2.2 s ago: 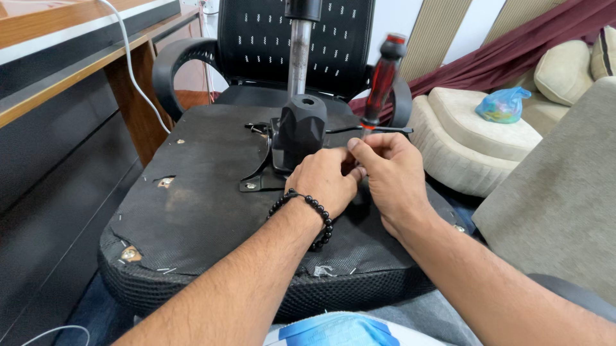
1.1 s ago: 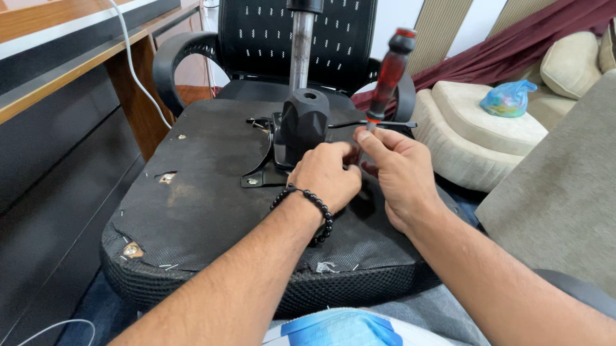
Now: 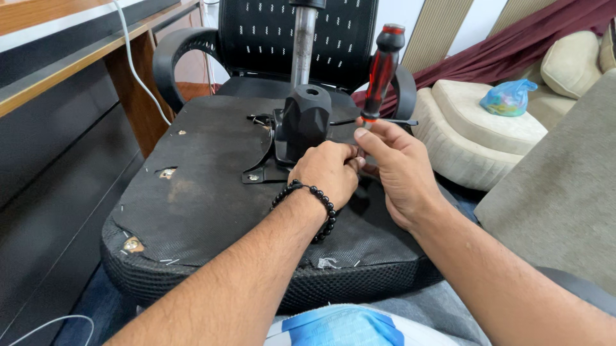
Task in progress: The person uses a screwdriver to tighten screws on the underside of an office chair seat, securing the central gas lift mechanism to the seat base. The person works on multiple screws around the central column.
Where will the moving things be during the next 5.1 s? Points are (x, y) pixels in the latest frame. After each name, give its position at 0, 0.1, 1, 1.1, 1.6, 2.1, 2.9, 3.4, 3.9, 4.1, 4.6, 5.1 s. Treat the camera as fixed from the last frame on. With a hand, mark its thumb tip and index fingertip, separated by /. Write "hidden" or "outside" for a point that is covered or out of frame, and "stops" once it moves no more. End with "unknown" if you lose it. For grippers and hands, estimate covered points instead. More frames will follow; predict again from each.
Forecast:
red and black screwdriver: (375, 94) (370, 93) (392, 100) (388, 96) (369, 95) (377, 97) (372, 97) (375, 96) (381, 97) (376, 97) (382, 97) (398, 103)
right hand: (364, 136)/(357, 128) (359, 133)/(349, 129) (359, 135)/(367, 134) (363, 134)/(357, 131) (356, 138)/(355, 139) (363, 137)/(352, 136) (363, 138)/(354, 135) (362, 138)/(352, 135) (361, 137)/(360, 133) (358, 137)/(363, 134) (368, 132)/(356, 137) (363, 132)/(372, 137)

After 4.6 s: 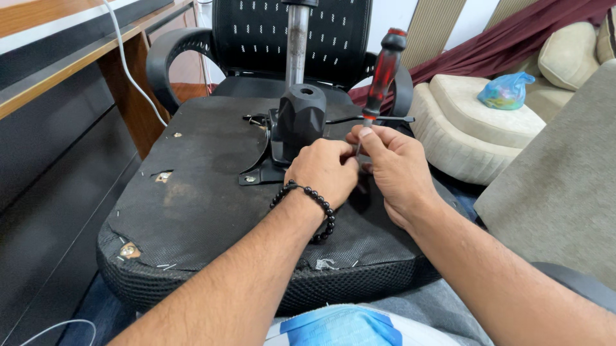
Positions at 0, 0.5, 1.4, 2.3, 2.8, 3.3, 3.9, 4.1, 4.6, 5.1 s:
red and black screwdriver: (377, 94) (394, 101) (388, 96) (394, 96) (390, 96) (392, 97) (387, 95) (384, 94) (390, 92) (378, 90)
left hand: (356, 159)/(357, 152) (365, 163)/(349, 165) (359, 160)/(357, 155) (362, 162)/(349, 163) (357, 162)/(355, 156) (360, 162)/(352, 160) (360, 161)/(352, 159) (362, 164)/(348, 159) (361, 161)/(353, 161) (360, 160)/(357, 153)
right hand: (363, 130)/(351, 135) (358, 131)/(368, 136) (367, 126)/(359, 130) (360, 135)/(361, 125) (366, 132)/(364, 125) (364, 131)/(364, 124) (363, 129)/(358, 131) (354, 134)/(357, 126) (363, 130)/(359, 125) (355, 134)/(358, 131)

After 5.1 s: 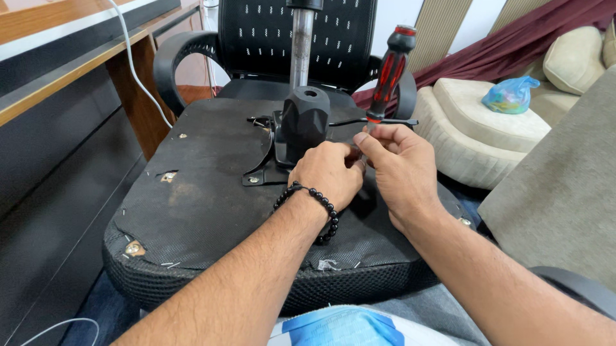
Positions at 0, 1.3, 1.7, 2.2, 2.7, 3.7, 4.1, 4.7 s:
red and black screwdriver: (383, 93) (364, 93) (379, 96) (390, 99) (388, 100) (381, 98) (378, 98) (396, 102)
left hand: (365, 163)/(362, 156) (362, 161)/(356, 161) (364, 161)/(353, 165) (368, 163)/(364, 163) (368, 164)/(362, 166) (367, 161)/(362, 165) (366, 161)/(362, 163) (368, 166)/(361, 169)
right hand: (360, 137)/(363, 134) (360, 136)/(348, 136) (355, 137)/(356, 133) (359, 135)/(357, 132) (356, 135)/(368, 139) (357, 133)/(350, 138) (359, 135)/(356, 139) (362, 132)/(364, 132)

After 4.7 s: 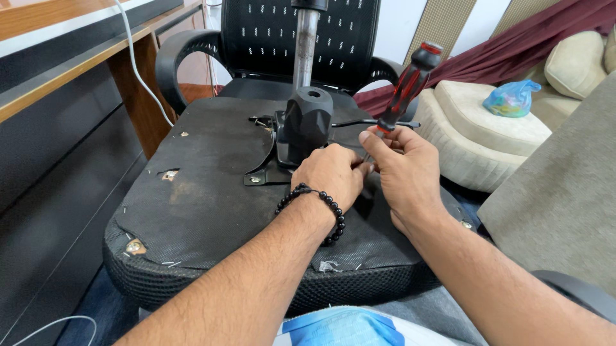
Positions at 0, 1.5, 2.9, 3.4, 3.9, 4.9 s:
red and black screwdriver: (398, 105) (375, 101) (387, 98) stops
right hand: (363, 135)/(365, 134) (358, 137)/(373, 126) (365, 140)/(363, 137) (366, 142)/(381, 121) (363, 138)/(368, 138) (373, 133)/(362, 136)

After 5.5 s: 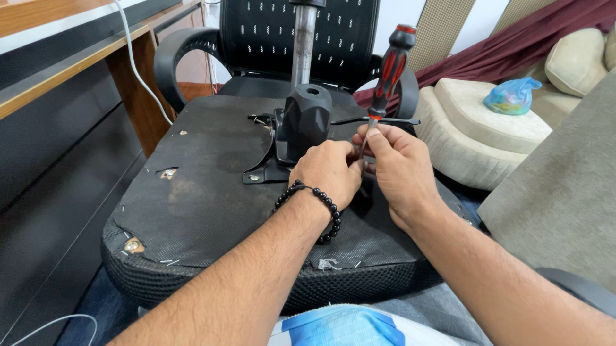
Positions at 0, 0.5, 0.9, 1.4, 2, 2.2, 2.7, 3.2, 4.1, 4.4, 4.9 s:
red and black screwdriver: (383, 92) (360, 92) (372, 92) (371, 93) (384, 93) (380, 91) (385, 91) (388, 93) (381, 90) (382, 90) (370, 89)
right hand: (373, 128)/(358, 134) (354, 138)/(359, 136) (360, 135)/(359, 137) (355, 137)/(364, 136) (368, 131)/(369, 131) (369, 132)/(363, 135) (370, 128)/(367, 131) (370, 129)/(372, 131) (370, 129)/(355, 134) (367, 129)/(363, 133) (359, 134)/(356, 138)

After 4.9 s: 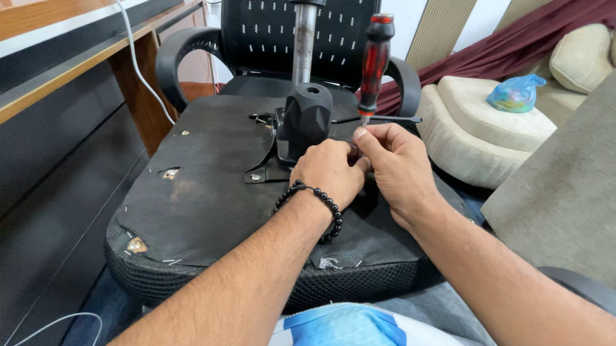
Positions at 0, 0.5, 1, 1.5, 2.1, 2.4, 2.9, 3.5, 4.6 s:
red and black screwdriver: (371, 87) (385, 89) (399, 95) (391, 92) (364, 91) (380, 95) (401, 89) (421, 100) (411, 96)
right hand: (360, 133)/(357, 136) (361, 133)/(349, 134) (363, 133)/(371, 135) (361, 134)/(366, 137) (358, 134)/(349, 135) (355, 133)/(366, 140) (362, 124)/(366, 137) (371, 122)/(364, 141) (356, 127)/(349, 144)

